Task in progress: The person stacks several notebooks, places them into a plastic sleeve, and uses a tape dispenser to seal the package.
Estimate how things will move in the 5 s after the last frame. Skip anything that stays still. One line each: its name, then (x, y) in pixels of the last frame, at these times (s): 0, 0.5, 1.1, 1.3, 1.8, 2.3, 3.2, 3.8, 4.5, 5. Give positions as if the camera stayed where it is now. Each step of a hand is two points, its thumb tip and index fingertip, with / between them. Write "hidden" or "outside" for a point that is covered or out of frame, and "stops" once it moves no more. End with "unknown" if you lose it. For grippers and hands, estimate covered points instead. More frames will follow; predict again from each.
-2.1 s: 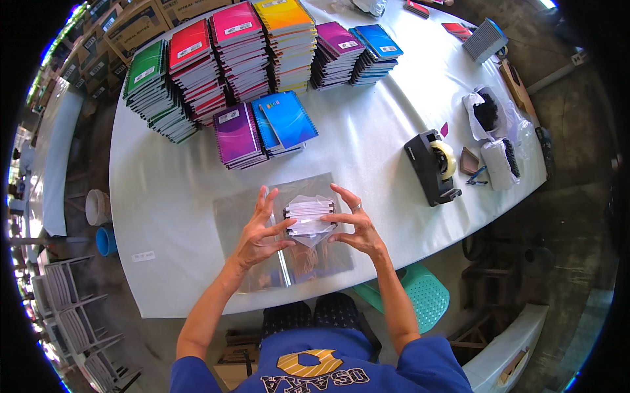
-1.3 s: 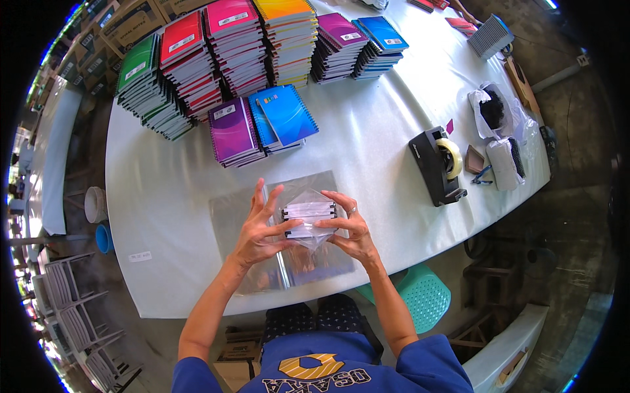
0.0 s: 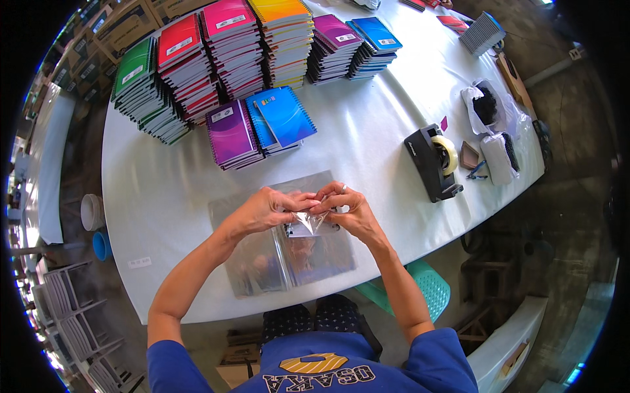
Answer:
plastic-wrapped notebook pack with purple cover: (311, 220) (323, 225) (320, 221) (325, 223) (318, 227) (316, 224) (140, 197) (104, 151) stops
left hand: (298, 227)/(310, 204) (293, 241)/(312, 210) (281, 239)/(304, 210) (288, 238)/(307, 209) (301, 236)/(316, 208) (312, 227)/(317, 192) (155, 245)/(139, 233) (159, 246)/(148, 232) (200, 170)/(188, 143) (330, 55)/(350, 58)
right hand: (320, 220)/(314, 211) (342, 238)/(321, 230) (452, 185)/(449, 189) (458, 201)/(458, 202) (315, 234)/(314, 246) (315, 233)/(313, 240) (158, 195)/(169, 183) (115, 153)/(124, 145) (353, 58)/(344, 45) (354, 56)/(344, 45)

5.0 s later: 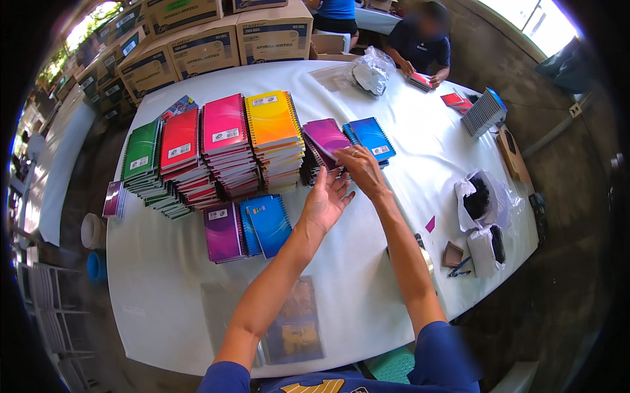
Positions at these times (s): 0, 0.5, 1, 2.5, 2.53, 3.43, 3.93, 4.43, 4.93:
stack of assorted spiral notebooks: (328, 145) (259, 233) (222, 283) (222, 221) (223, 221) (201, 233) (187, 248) (169, 247) (193, 260)
yellow spiral notebook: (272, 118) (272, 118) (272, 118) (217, 213) (218, 214) (192, 254) hidden hidden hidden
pink spiral notebook: (224, 123) (224, 123) (224, 123) (224, 123) (224, 123) (195, 226) (195, 244) hidden hidden
red spiral notebook: (180, 138) (180, 138) (180, 138) (180, 138) (180, 138) (183, 141) (164, 246) (167, 242) (174, 266)
green spiral notebook: (141, 149) (141, 149) (141, 149) (141, 149) (141, 149) (141, 149) (141, 149) (140, 154) (191, 255)
left hand: (319, 168)/(339, 169) (256, 229)/(263, 221) (186, 264)/(223, 258) (196, 213)/(222, 202) (199, 215)/(216, 203) (173, 220)/(197, 214) (148, 230)/(185, 220) (142, 241)/(171, 230) (176, 262)/(194, 253)
right hand: (343, 168)/(335, 156) (289, 233)/(302, 216) (214, 258)/(203, 260) (241, 200)/(252, 196) (237, 200)/(247, 192) (190, 166)/(186, 151) (150, 214)/(138, 215) (158, 175)/(146, 163) (232, 261)/(225, 237)

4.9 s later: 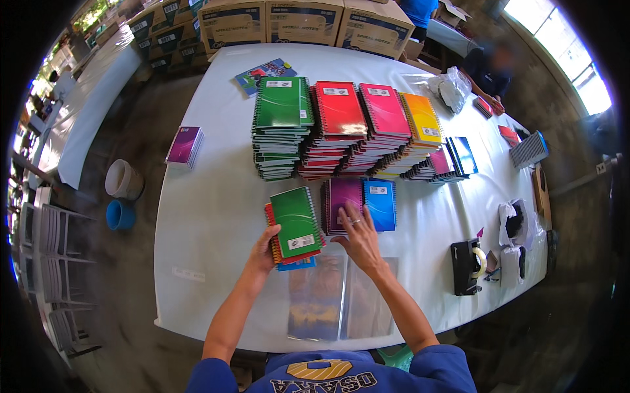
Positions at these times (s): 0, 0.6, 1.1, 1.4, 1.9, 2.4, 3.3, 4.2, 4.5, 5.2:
stack of assorted spiral notebooks: (294, 227) (290, 235) (317, 250) (324, 243) (376, 254) (383, 248) (364, 283) (355, 283) stops
green spiral notebook: (296, 222) (292, 231) (342, 246) (348, 237) hidden hidden hidden hidden hidden hidden
purple spiral notebook: (345, 203) (340, 206) (319, 252) (328, 245) hidden hidden hidden hidden hidden hidden
blue spiral notebook: (380, 205) (380, 205) (380, 205) (384, 203) (380, 254) (388, 247) hidden hidden hidden hidden
left hand: (277, 227)/(292, 220) (270, 233)/(284, 227) (287, 241)/(315, 235) (299, 235)/(319, 230) (349, 244)/(364, 240) (358, 240)/(372, 242) (355, 299)/(347, 251) (340, 295)/(341, 266) (335, 291)/(340, 266) (340, 289)/(338, 263)
right hand: (339, 234)/(341, 210) (349, 232)/(340, 221) (341, 216)/(335, 198) (384, 212)/(396, 209) (379, 227)/(369, 225) (470, 153)/(474, 149) (359, 297)/(372, 261) (353, 292)/(368, 267) (352, 296)/(365, 269) (354, 298)/(369, 265)

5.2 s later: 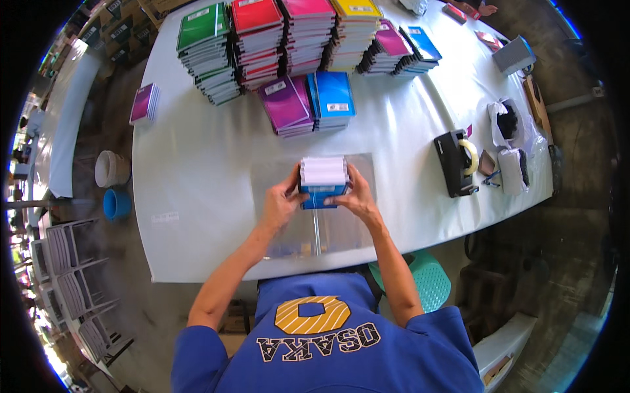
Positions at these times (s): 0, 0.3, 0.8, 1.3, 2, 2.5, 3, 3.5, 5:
stack of assorted spiral notebooks: (323, 182) (307, 200) (314, 203) (315, 206) (317, 204) (318, 204) (314, 205) stops
left hand: (306, 193)/(299, 166) (294, 195)/(295, 193) (301, 199)/(301, 204) (292, 209)/(293, 207) (293, 206)/(286, 198) (304, 199)/(290, 180) (314, 199)/(287, 180) (308, 200)/(284, 180) (305, 258)/(307, 232)
right hand: (323, 202)/(335, 163) (308, 200)/(321, 191) (321, 202)/(332, 195) (373, 210)/(387, 211) (381, 216)/(382, 213) (349, 222)/(353, 220) (332, 227)/(331, 223) (330, 220)/(319, 212) (302, 222)/(306, 218)

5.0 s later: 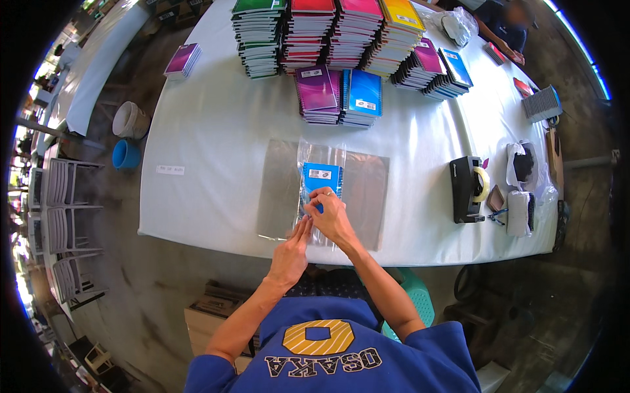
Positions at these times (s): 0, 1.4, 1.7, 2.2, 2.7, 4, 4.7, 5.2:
left hand: (300, 244)/(309, 216) (273, 185)/(260, 157) (294, 199)/(285, 172) (295, 200)/(292, 191) (310, 192)/(343, 173) (321, 189)/(338, 187) (311, 191)/(361, 157) (303, 189)/(346, 152)
right hand: (306, 207)/(311, 204) (302, 214)/(312, 215) (302, 214)/(311, 215) (304, 216)/(311, 217) (308, 213)/(316, 215) (345, 220)/(321, 204) (489, 220)/(492, 221) (485, 225)/(480, 224)

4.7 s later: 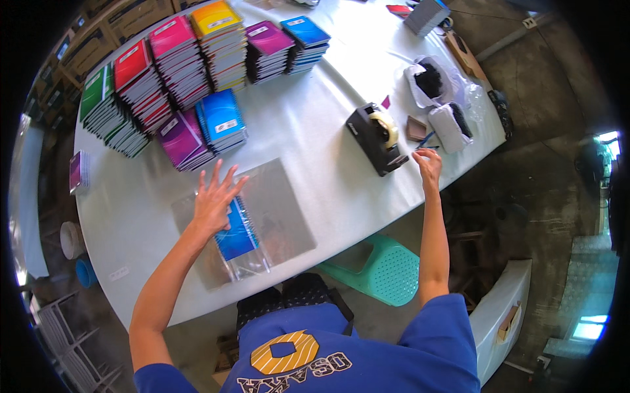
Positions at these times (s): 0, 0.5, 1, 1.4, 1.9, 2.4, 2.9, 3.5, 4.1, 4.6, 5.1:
stack of assorted spiral notebooks: (232, 228) (228, 230) (236, 225) (234, 229) (235, 230) (235, 229) (236, 229) (237, 227) (237, 229) (264, 210) (261, 212)
clear plastic wrapping sheet: (234, 233) (230, 234) (238, 228) (234, 231) (237, 231) (237, 232) (237, 230) (238, 229) (237, 229) (264, 210) (261, 212)
left hand: (225, 231)/(247, 176) (217, 234)/(232, 179) (234, 227)/(232, 170) (232, 229)/(231, 170) (234, 227)/(238, 173) (236, 224)/(248, 181) (232, 218)/(241, 179) (219, 205)/(213, 189) (228, 234)/(215, 221) (262, 231)/(243, 191) (238, 233)/(232, 212)
right hand: (412, 154)/(416, 153) (410, 162)/(405, 163) (424, 168)/(430, 164) (247, 234)/(257, 224) (241, 231)/(249, 223) (238, 230)/(247, 226) (234, 229)/(246, 214) (241, 229)/(255, 203) (237, 229)/(250, 205) (273, 228)/(284, 188) (290, 230)/(293, 204)

